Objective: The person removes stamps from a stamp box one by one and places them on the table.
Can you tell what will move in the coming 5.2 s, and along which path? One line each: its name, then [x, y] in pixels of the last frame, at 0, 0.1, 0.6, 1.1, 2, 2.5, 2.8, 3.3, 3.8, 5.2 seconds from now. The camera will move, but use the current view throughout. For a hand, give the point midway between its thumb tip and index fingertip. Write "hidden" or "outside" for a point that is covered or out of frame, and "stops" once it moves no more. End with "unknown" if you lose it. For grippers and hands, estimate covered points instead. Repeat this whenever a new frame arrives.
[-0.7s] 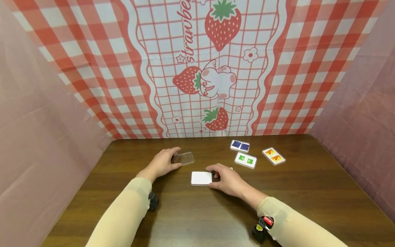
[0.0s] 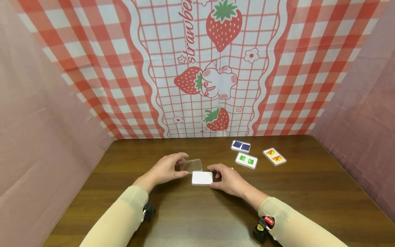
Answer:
clear plastic box lid: [191, 165] [192, 167] [200, 174] [201, 176] [202, 177] [202, 177] [202, 177] [202, 178] [202, 177] [199, 175]
left hand: [192, 165] [193, 166] [200, 171] [202, 173] [202, 176] [202, 177] [202, 177] [202, 178] [202, 178] [203, 185]

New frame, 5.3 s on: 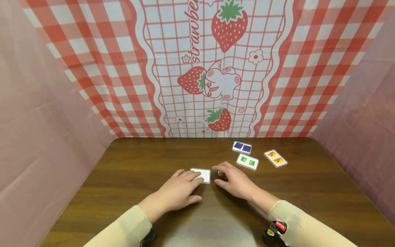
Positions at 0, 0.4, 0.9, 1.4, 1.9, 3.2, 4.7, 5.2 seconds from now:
clear plastic box lid: [201, 176] [200, 175] [200, 171] [197, 162] [193, 154] [188, 147] stops
white stamp box base: [201, 176] [200, 176] [200, 172] [197, 163] [193, 155] [188, 147] stops
left hand: [206, 188] [205, 191] [205, 185] [205, 174] [201, 165] [196, 155] [209, 157] [214, 161]
right hand: [217, 174] [221, 171] [230, 167] [237, 164] [247, 161] [251, 163] [255, 162] [247, 163]

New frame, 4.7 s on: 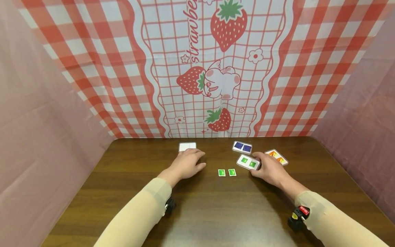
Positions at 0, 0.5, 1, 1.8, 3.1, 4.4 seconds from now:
clear plastic box lid: [249, 163] [241, 163] [225, 169] [206, 179] [199, 181] [199, 180]
white stamp box base: [249, 163] [241, 163] [225, 170] [206, 180] [199, 183] [199, 181]
green stamp: [252, 164] [246, 164] [230, 170] [211, 180] [204, 182] [205, 181]
green stamp: [244, 161] [237, 161] [220, 167] [201, 178] [195, 181] [195, 180]
left hand: [209, 158] [215, 162] [217, 167] [207, 178] [202, 183] [202, 183]
right hand: [255, 162] [248, 163] [232, 169] [214, 179] [206, 181] [206, 180]

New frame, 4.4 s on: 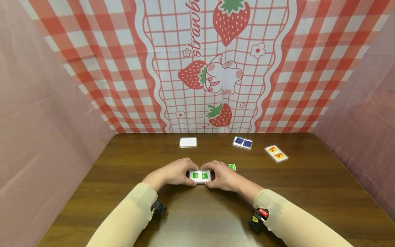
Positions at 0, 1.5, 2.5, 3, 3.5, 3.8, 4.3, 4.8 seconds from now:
clear plastic box lid: [200, 175] [189, 164] [188, 157] stops
left hand: [203, 178] [191, 164] [190, 157] [190, 154] [191, 160] [196, 169] [199, 175] [197, 176]

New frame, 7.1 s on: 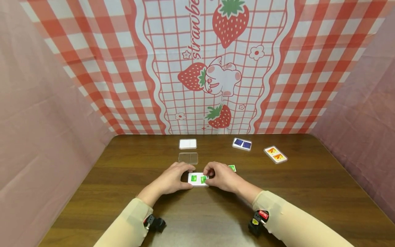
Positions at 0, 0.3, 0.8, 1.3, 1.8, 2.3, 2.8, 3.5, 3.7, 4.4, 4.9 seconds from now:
green stamp: [204, 179] [204, 179] [206, 175] [216, 161] [221, 157] stops
right hand: [209, 177] [209, 177] [212, 171] [222, 158] [227, 155] [226, 155] [226, 156] [220, 158] [213, 164] [201, 176] [200, 176]

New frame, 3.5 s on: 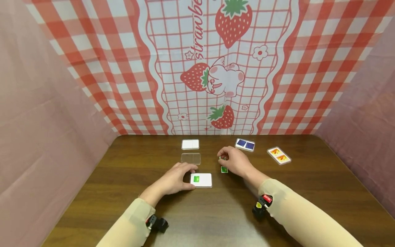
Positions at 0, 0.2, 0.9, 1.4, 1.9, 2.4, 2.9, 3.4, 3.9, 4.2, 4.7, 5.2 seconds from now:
green stamp: [196, 179] [196, 179] [196, 179] [196, 179] [197, 178] [198, 178] [199, 180] [204, 174] [219, 164] [225, 160] [232, 158] [233, 159]
right hand: [222, 158] [216, 165] [204, 177] [203, 177] [204, 177] [204, 177] [205, 177] [209, 170] [223, 160] [230, 156] [236, 155] [237, 155]

